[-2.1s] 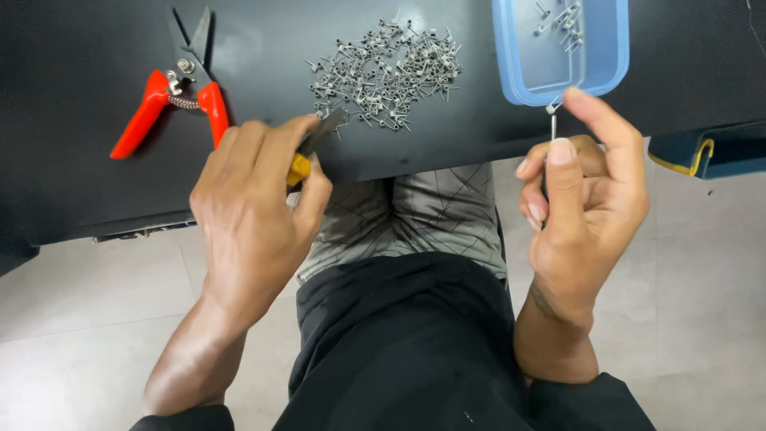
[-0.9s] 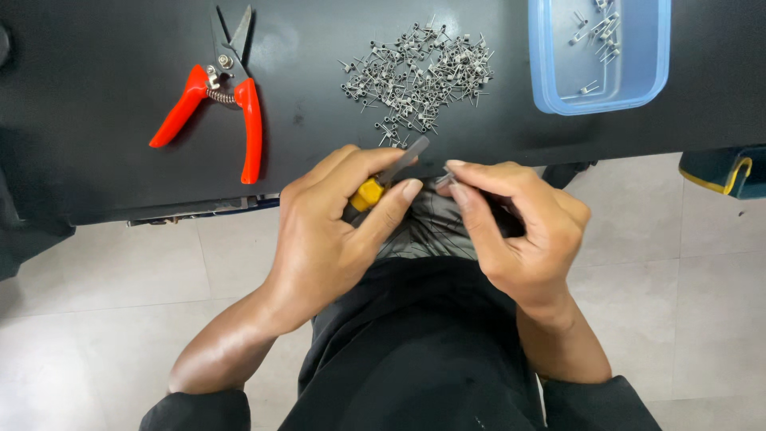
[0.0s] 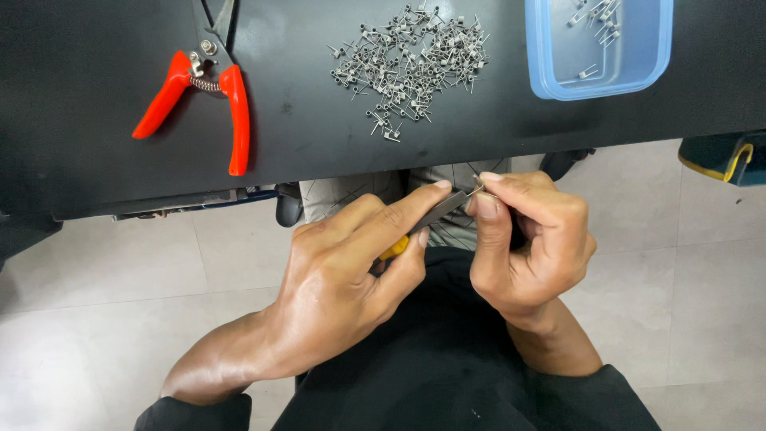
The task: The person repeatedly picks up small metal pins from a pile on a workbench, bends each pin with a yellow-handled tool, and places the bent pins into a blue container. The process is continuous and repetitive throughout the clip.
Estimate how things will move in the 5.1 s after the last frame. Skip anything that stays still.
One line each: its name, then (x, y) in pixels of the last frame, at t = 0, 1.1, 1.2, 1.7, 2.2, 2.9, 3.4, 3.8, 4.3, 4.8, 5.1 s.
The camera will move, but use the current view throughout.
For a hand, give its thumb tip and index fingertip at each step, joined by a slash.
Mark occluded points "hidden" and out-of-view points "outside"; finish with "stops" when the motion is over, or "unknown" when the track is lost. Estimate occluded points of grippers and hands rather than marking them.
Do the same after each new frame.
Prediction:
yellow-handled pliers: (409, 232) (434, 228) (438, 228) (433, 223) (427, 227) (383, 143) (374, 182) (392, 190) (428, 205) (433, 231) (427, 228)
thin black-handled screwdriver: (509, 221) (496, 227) (495, 228) (502, 226) (496, 206) (476, 157) (445, 191) (458, 192) (522, 203) (529, 219) (514, 227)
small coiled metal pin: (478, 187) (488, 196) (487, 197) (493, 202) (492, 203) hidden hidden hidden hidden hidden hidden
small coiled metal pin: hidden hidden hidden hidden hidden hidden (433, 170) (447, 178) (482, 169) (496, 187) (497, 195)
left hand: (419, 234)/(437, 187) (424, 218)/(459, 185) (423, 221)/(456, 188) (401, 208)/(447, 184) (389, 213)/(437, 189) (370, 143)/(379, 129) (423, 176)/(423, 176) (442, 192)/(440, 188) (421, 204)/(450, 158) (431, 225)/(459, 183) (427, 218)/(457, 184)
right hand: (488, 198)/(496, 184) (507, 207)/(504, 201) (502, 207)/(506, 205) (505, 192)/(500, 202) (508, 201)/(511, 205) (479, 160)/(462, 126) (443, 193)/(442, 166) (466, 192)/(461, 173) (491, 179)/(500, 166) (508, 197)/(514, 183) (515, 198)/(510, 203)

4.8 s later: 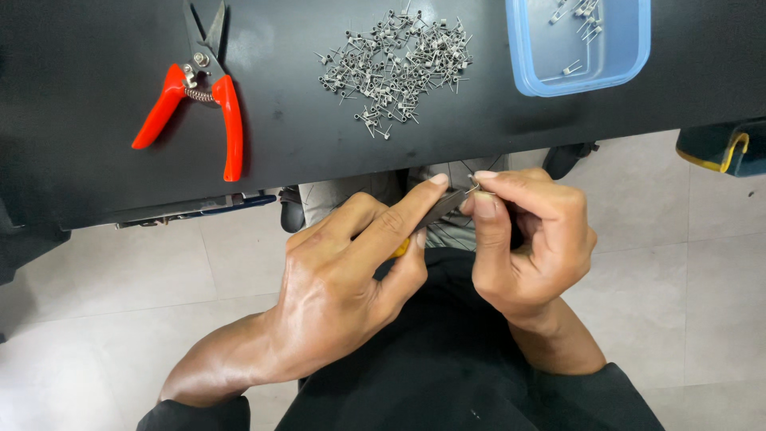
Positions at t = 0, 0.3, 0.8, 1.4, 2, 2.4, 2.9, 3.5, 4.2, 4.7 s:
yellow-handled pliers: (414, 231) (409, 228) (423, 223) (425, 229) (428, 226) (367, 184) (376, 171) (406, 203) (414, 230) (402, 225)
thin black-handled screwdriver: (507, 217) (493, 224) (489, 215) (496, 222) (496, 199) (538, 146) (457, 218) (503, 205) (507, 218) (477, 216)
small coiled metal pin: (474, 186) (475, 194) (482, 183) (487, 202) (491, 200) (531, 153) hidden hidden hidden hidden
small coiled metal pin: hidden hidden hidden hidden hidden hidden (429, 171) (454, 167) (471, 188) (468, 181)
left hand: (413, 225)/(436, 183) (410, 219)/(435, 184) (406, 218)/(435, 187) (408, 220)/(440, 195) (400, 212)/(442, 188) (371, 172)/(383, 142) (421, 172)/(418, 166) (410, 202)/(424, 155) (407, 226)/(430, 188) (405, 220)/(420, 179)
right hand: (485, 195)/(492, 181) (493, 196)/(489, 201) (502, 200)/(500, 190) (500, 190)/(487, 211) (508, 198)/(510, 202) (552, 151)/(548, 164) (440, 185)/(431, 184) (469, 171)/(470, 165) (485, 194)/(486, 183) (485, 201)/(473, 187)

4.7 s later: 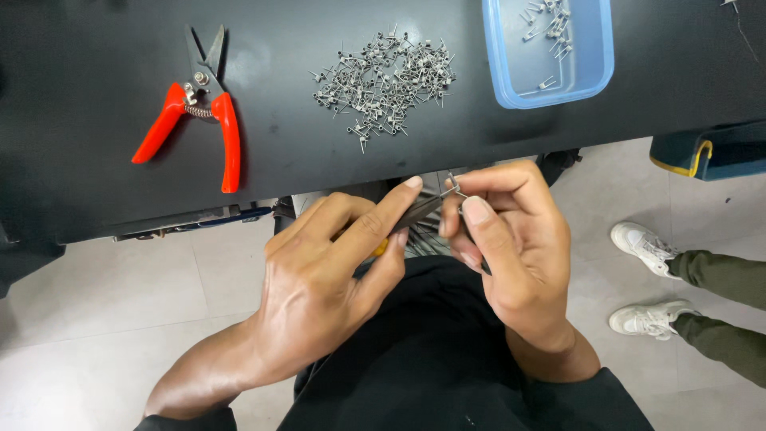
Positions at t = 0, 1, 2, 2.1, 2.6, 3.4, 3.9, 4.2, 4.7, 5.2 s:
yellow-handled pliers: (395, 229) (414, 233) (340, 151) (337, 138) (324, 179) (393, 221) (398, 242) (395, 234) (415, 232) (411, 242)
thin black-handled screwdriver: (464, 219) (478, 230) (509, 134) (471, 146) (423, 210) (488, 216) (474, 233) (474, 229) (468, 223) (483, 230)
small coiled metal pin: (455, 187) (469, 207) hidden hidden hidden hidden hidden hidden hidden hidden
small coiled metal pin: hidden hidden hidden hidden (377, 161) (445, 182) (461, 200) (457, 195) (462, 199) (476, 209)
left hand: (397, 224)/(410, 185) (397, 224)/(425, 196) (351, 145)/(344, 135) (344, 132)/(336, 129) (371, 166)/(361, 160) (393, 218)/(411, 173) (404, 232)/(422, 194) (405, 225)/(420, 186) (405, 226)/(431, 191) (401, 235)/(427, 206)
right hand: (471, 205)/(460, 192) (480, 201)/(476, 208) (512, 139)/(518, 94) (474, 152)/(467, 115) (419, 184)/(389, 163) (457, 193)/(461, 181) (479, 206)/(475, 202) (475, 202)/(469, 199) (481, 212)/(474, 204) (486, 197)/(474, 217)

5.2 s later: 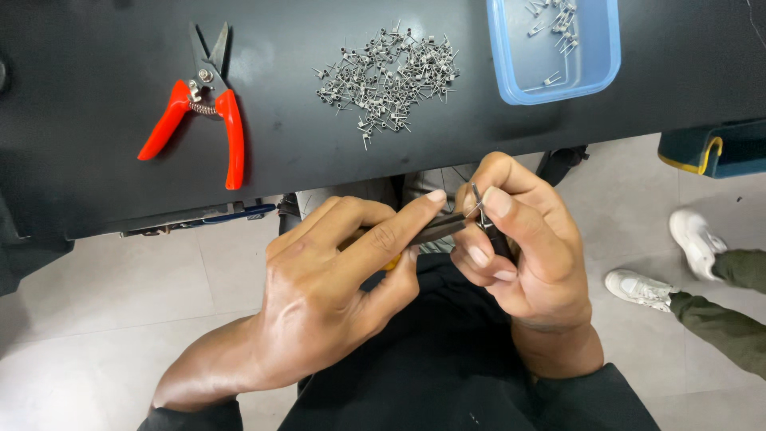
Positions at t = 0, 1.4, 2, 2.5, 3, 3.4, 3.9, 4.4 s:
yellow-handled pliers: (414, 238) (348, 157) (363, 192) (392, 211) (410, 218) (407, 232) (399, 225) (421, 220)
thin black-handled screwdriver: (487, 226) (433, 164) (466, 208) (500, 199) (503, 212) (474, 198) (477, 189) (473, 207)
small coiled metal pin: hidden hidden (412, 188) (453, 167) (461, 177) (468, 190) (471, 177) (466, 184)
left hand: (404, 231)/(431, 202) (371, 145)/(366, 140) (403, 196)/(405, 198) (396, 207)/(412, 162) (409, 218)/(426, 169) (406, 224)/(427, 185) (404, 221)/(418, 176) (408, 216)/(433, 176)
right hand: (490, 193)/(478, 213) (436, 168)/(421, 145) (426, 197)/(420, 180) (461, 172)/(464, 163) (471, 187)/(480, 177) (484, 198)/(482, 191) (486, 196)/(476, 181) (483, 196)/(479, 193)

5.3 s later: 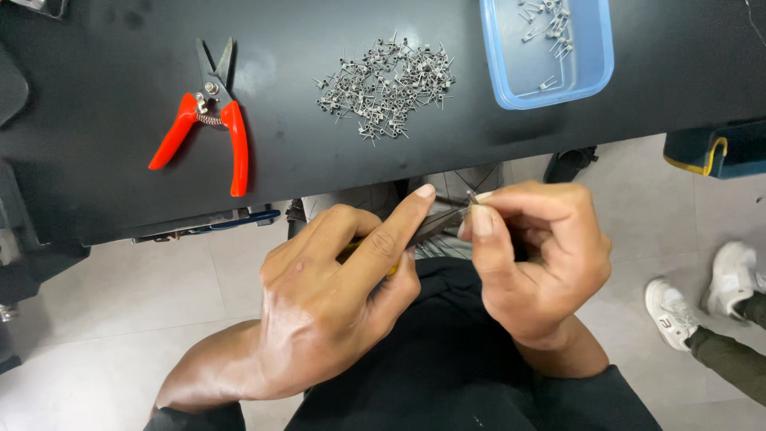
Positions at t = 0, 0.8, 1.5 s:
yellow-handled pliers: (414, 236) (352, 138) (337, 217)
thin black-handled screwdriver: (475, 205) (471, 145) (409, 205)
left hand: (391, 229)/(424, 195) (357, 136)/(354, 125) (375, 198)/(376, 198)
right hand: (481, 206)/(493, 205) (474, 149)/(464, 115) (411, 201)/(395, 191)

